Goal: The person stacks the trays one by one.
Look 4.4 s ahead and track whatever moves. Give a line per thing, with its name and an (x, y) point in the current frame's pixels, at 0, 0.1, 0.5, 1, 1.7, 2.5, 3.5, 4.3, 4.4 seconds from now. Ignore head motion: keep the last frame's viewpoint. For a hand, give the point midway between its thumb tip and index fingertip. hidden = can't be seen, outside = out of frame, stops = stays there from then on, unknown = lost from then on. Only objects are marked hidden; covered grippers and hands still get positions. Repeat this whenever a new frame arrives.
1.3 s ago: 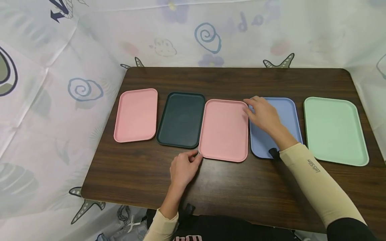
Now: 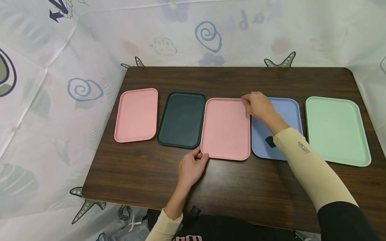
pink tray: (226, 129) (227, 127) (229, 117) (229, 109) (226, 106) stops
left hand: (200, 148) (200, 147) (202, 137) (204, 128) (203, 129) (205, 134) (240, 146) (248, 145) (247, 145)
right hand: (238, 100) (239, 98) (241, 90) (242, 83) (237, 83) (244, 85) (298, 137) (299, 140) (299, 141)

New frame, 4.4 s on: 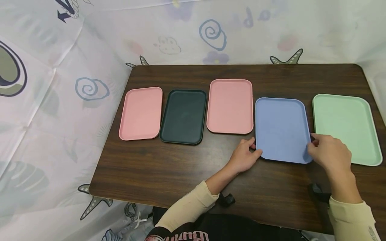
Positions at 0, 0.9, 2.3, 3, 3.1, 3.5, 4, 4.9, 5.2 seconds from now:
blue tray: (282, 130) (269, 134) (232, 141) (231, 132) (231, 130) (231, 126) (231, 119) (231, 112) (231, 110)
left hand: (252, 143) (235, 148) (201, 156) (201, 146) (200, 145) (200, 140) (201, 132) (202, 125) (201, 123)
right hand: (306, 139) (291, 149) (251, 153) (249, 144) (249, 142) (249, 137) (249, 130) (249, 121) (248, 120)

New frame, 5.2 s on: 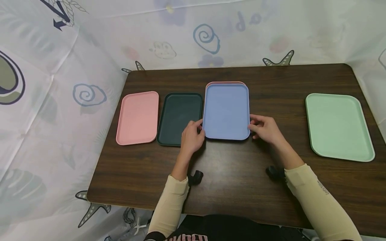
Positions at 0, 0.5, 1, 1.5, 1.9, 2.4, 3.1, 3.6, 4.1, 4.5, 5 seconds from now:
left hand: (198, 125) (198, 122) (199, 120) (199, 119) (199, 119) (198, 124) (154, 146) (153, 139) (152, 144) (152, 145) (157, 143)
right hand: (243, 121) (243, 118) (243, 116) (243, 116) (243, 116) (244, 114) (197, 143) (192, 139) (194, 137) (194, 135) (199, 131)

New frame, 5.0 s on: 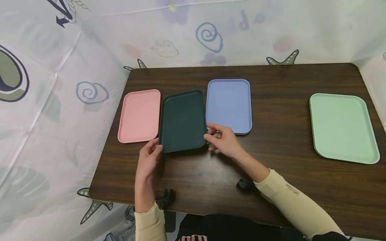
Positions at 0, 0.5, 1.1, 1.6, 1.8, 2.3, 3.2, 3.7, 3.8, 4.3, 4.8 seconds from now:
dark green tray: (183, 121) (209, 123) (227, 143) (227, 147) (227, 147) (227, 140) (228, 127) (228, 120) (228, 118) (228, 113) (228, 109)
left hand: (158, 142) (180, 147) (196, 165) (198, 167) (198, 166) (198, 158) (200, 143) (200, 136) (201, 134) (202, 129) (203, 125)
right hand: (201, 130) (230, 138) (249, 163) (249, 166) (248, 165) (247, 159) (246, 145) (246, 136) (245, 134) (246, 128) (246, 123)

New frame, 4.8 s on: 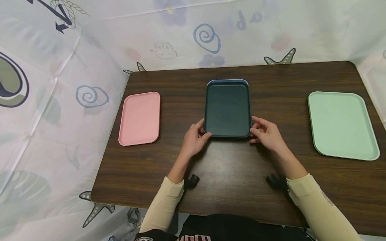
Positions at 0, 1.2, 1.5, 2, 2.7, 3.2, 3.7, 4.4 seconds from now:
dark green tray: (227, 109) (227, 108) (228, 109) (238, 108) stops
left hand: (202, 125) (203, 121) (202, 121) (202, 129) (227, 151) (263, 151) (305, 139) (307, 139)
right hand: (245, 123) (246, 118) (245, 118) (246, 123) (268, 142) (348, 149) (368, 152) unknown

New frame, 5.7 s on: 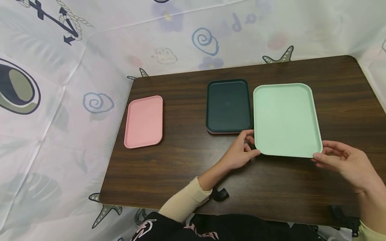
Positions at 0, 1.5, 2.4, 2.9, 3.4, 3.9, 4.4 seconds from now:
light green tray: (286, 120) (230, 144) (229, 134) (229, 130) (229, 127) (228, 118) (230, 110)
left hand: (252, 141) (201, 167) (201, 153) (201, 149) (200, 144) (201, 135) (203, 127)
right hand: (310, 149) (252, 172) (250, 160) (250, 156) (249, 151) (248, 141) (248, 132)

